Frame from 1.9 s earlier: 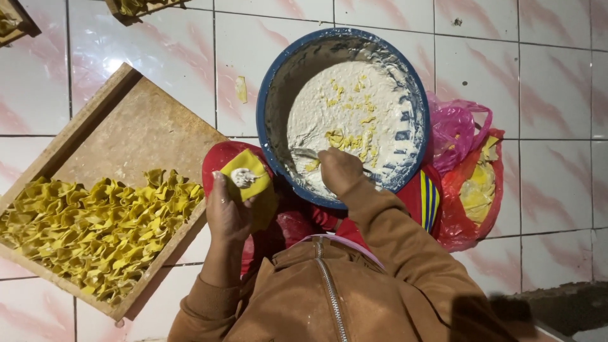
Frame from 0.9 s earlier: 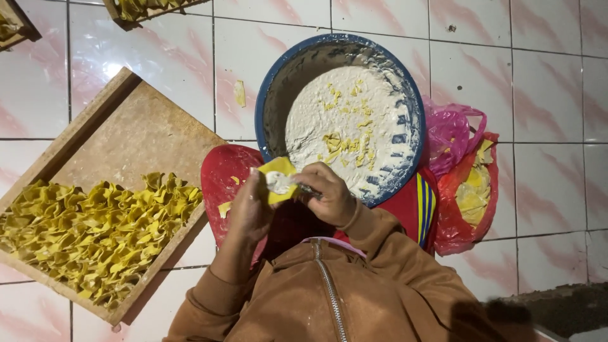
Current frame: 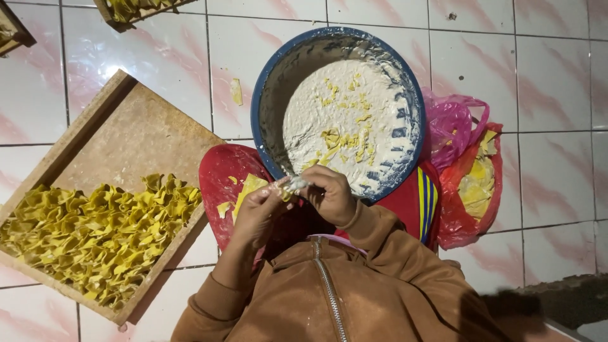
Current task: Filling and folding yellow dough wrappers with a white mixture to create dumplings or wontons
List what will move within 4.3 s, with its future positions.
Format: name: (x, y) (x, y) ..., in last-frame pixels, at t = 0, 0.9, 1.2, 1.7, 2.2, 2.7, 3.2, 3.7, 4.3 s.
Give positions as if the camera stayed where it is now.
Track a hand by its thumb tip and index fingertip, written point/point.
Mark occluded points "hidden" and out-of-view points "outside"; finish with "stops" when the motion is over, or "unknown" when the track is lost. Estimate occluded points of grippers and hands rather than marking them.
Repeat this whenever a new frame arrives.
metal fork: (300, 184) (304, 187) (291, 185) (314, 166) (310, 164) (334, 177) (326, 171) (326, 171) (322, 182)
yellow dough wrapper: (288, 192) (294, 184) (283, 191) (125, 192) (152, 193) hidden hidden hidden hidden
yellow dough wrapper: hidden hidden hidden hidden hidden (260, 192) (265, 197) (262, 201) (247, 184)
left hand: (279, 192)/(285, 182) (287, 192)/(285, 183) (286, 198)/(279, 181) (138, 186)/(130, 189) (161, 198)/(160, 196) (261, 221)/(263, 209) (258, 202)/(255, 206) (253, 198)/(248, 184) (235, 185)/(239, 176)
right hand: (293, 184)/(297, 182) (286, 195)/(294, 184) (291, 190)/(286, 190) (314, 179)/(312, 177) (307, 175)/(307, 172) (352, 185)/(344, 180) (338, 180)/(334, 180) (338, 179)/(334, 179) (331, 184)/(325, 181)

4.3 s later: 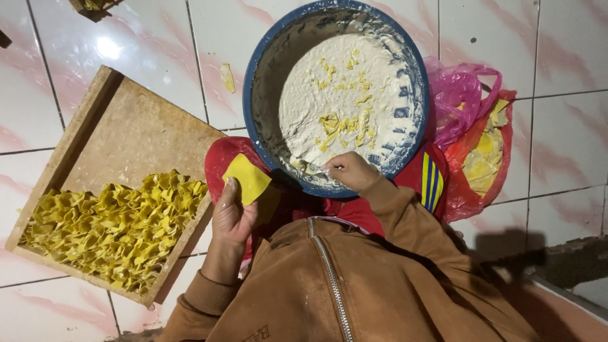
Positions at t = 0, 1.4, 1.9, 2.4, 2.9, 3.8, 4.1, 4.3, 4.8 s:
metal fork: (321, 168) (323, 175) (316, 180) (310, 175) (290, 170) (288, 186) (303, 166) (298, 175) (316, 158)
yellow dough wrapper: (246, 179) (225, 168) (242, 165) (244, 165) (261, 163) (278, 188) (279, 180) (286, 186) (293, 179)
left hand: (234, 181)/(237, 171) (201, 174)/(209, 166) (219, 170)/(227, 163) (218, 174)/(228, 169) (235, 168)/(248, 160) (267, 168)/(283, 188) (267, 181)/(278, 170) (279, 182)/(282, 173) (283, 183)/(284, 172)
right hand: (330, 170)/(325, 167) (336, 180)/(333, 185) (323, 182)/(320, 183) (319, 178)/(314, 177) (311, 178)/(300, 172) (291, 174)/(285, 173) (298, 166)/(297, 164) (292, 172)/(292, 167) (310, 171)/(306, 169)

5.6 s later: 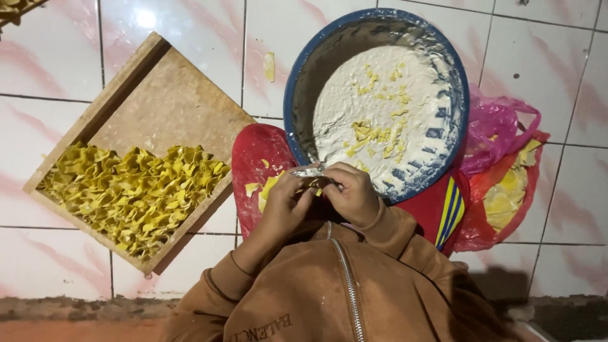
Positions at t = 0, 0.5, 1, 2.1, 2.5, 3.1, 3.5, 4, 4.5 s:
metal fork: (315, 172) (350, 163) (355, 163) (337, 171) (331, 170) (353, 160) (341, 168) (329, 172) (327, 177)
yellow dough wrapper: (313, 188) (221, 156) hidden hidden hidden hidden hidden hidden hidden
yellow dough wrapper: hidden hidden hidden (290, 176) (309, 185) (326, 177) (325, 183) (304, 168) (304, 171)
stack of yellow dough wrappers: (271, 192) (271, 192) (271, 192) (289, 191) (304, 182) (283, 181) stops
left hand: (318, 188)/(318, 177) (229, 156)/(222, 160) (255, 188)/(255, 190) (288, 189)/(290, 192) (293, 184)/(293, 184) (260, 190)/(261, 195) (320, 200)/(326, 170) (282, 168)/(292, 168) (283, 164)/(301, 160)
right hand: (324, 181)/(319, 179) (351, 171)/(348, 169) (367, 174)/(363, 166) (341, 180)/(343, 175) (324, 176)/(333, 181) (336, 173)/(349, 171) (325, 187)/(337, 180) (342, 182)/(334, 169) (342, 181)/(335, 172)

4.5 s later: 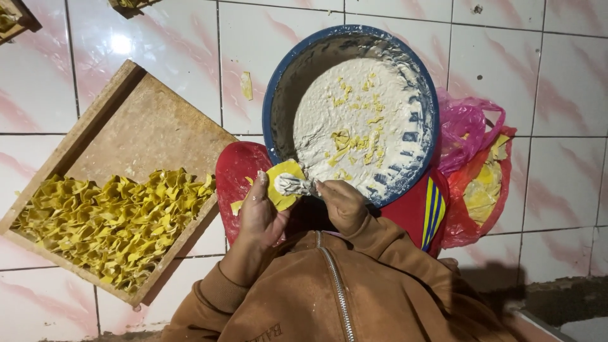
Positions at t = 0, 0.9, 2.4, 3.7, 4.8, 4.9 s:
metal fork: (308, 188) (313, 186) (317, 187) (306, 180) (316, 169) (314, 174)
yellow dough wrapper: (285, 184) (291, 184) (300, 188) (299, 187) hidden hidden
left hand: (264, 179)/(281, 173) (268, 175)/(274, 198) (293, 185)/(294, 176) (301, 194)/(299, 181) (271, 216)/(266, 211) (268, 213)/(266, 206)
right hand: (323, 190)/(315, 182) (309, 189)/(308, 179) (314, 172)/(310, 180) (303, 184)/(304, 183) (321, 180)/(320, 176) (315, 185)/(313, 181)

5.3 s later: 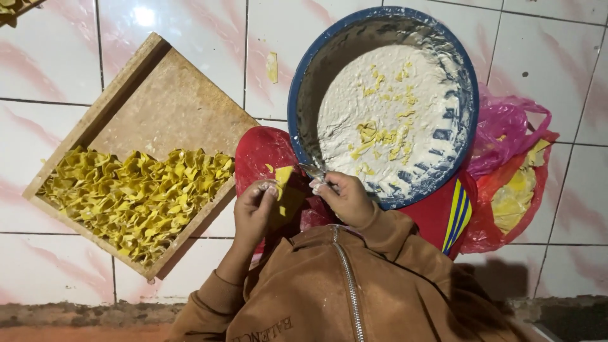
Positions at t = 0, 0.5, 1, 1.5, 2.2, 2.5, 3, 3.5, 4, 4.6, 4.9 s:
metal fork: (314, 174) (303, 179) (303, 183) (306, 177) (320, 172) (319, 176) (331, 168) (336, 172) (352, 164) (358, 183) (351, 179)
yellow dough wrapper: (284, 178) (296, 195) (297, 196) (294, 185) (303, 189) (305, 186) (305, 182) (312, 197) (282, 172) (283, 170) (300, 164)
left hand: (274, 189)/(275, 190) (290, 190)/(292, 192) (297, 201)/(296, 198) (289, 195)/(290, 196) (289, 202)/(287, 203) (294, 192)/(289, 189) (283, 190)/(280, 187) (305, 202)/(300, 189) (275, 184)/(268, 170) (274, 175)/(274, 174) (287, 159)/(291, 173)
right hand: (321, 188)/(321, 189) (297, 194)/(305, 199) (300, 195)/(305, 202) (302, 194)/(305, 198) (301, 186)/(303, 178) (301, 194)/(303, 184) (316, 176)/(318, 171) (322, 191)/(319, 182) (360, 176)/(359, 176) (367, 182)/(363, 181) (365, 185)/(358, 176)

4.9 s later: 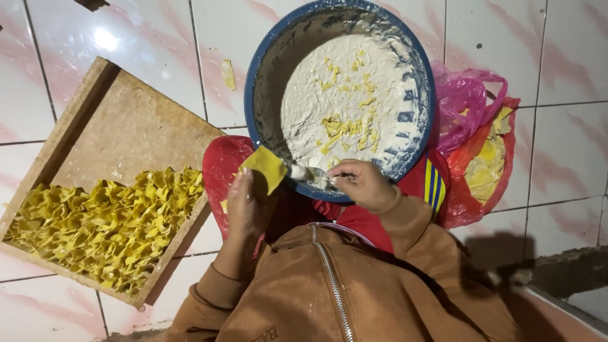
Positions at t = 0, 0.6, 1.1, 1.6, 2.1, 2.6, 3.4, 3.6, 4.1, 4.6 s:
metal fork: (321, 176) (312, 171) (297, 183) (306, 175) (296, 192) (316, 163) (315, 160) (322, 159) (326, 163) (338, 163)
yellow dough wrapper: (263, 170) (265, 168) (288, 182) (285, 186) (290, 193) (298, 187) (213, 173) (174, 169) (183, 169) (183, 169)
left hand: (249, 167)/(256, 180) (242, 169)/(255, 160) (265, 173)/(281, 183) (272, 182)/(285, 173) (288, 188)/(287, 178) (289, 187)/(286, 179) (215, 180)/(215, 178) (181, 168)/(172, 169) (241, 210)/(237, 209) (262, 225)/(260, 215)
right hand: (335, 180)/(328, 172) (332, 177)/(321, 172) (300, 176)/(298, 174) (307, 175)/(301, 173) (299, 184)/(294, 180) (318, 178)/(318, 181) (314, 175)/(310, 170) (319, 170)/(317, 164) (344, 173)/(335, 166) (347, 171)/(348, 169)

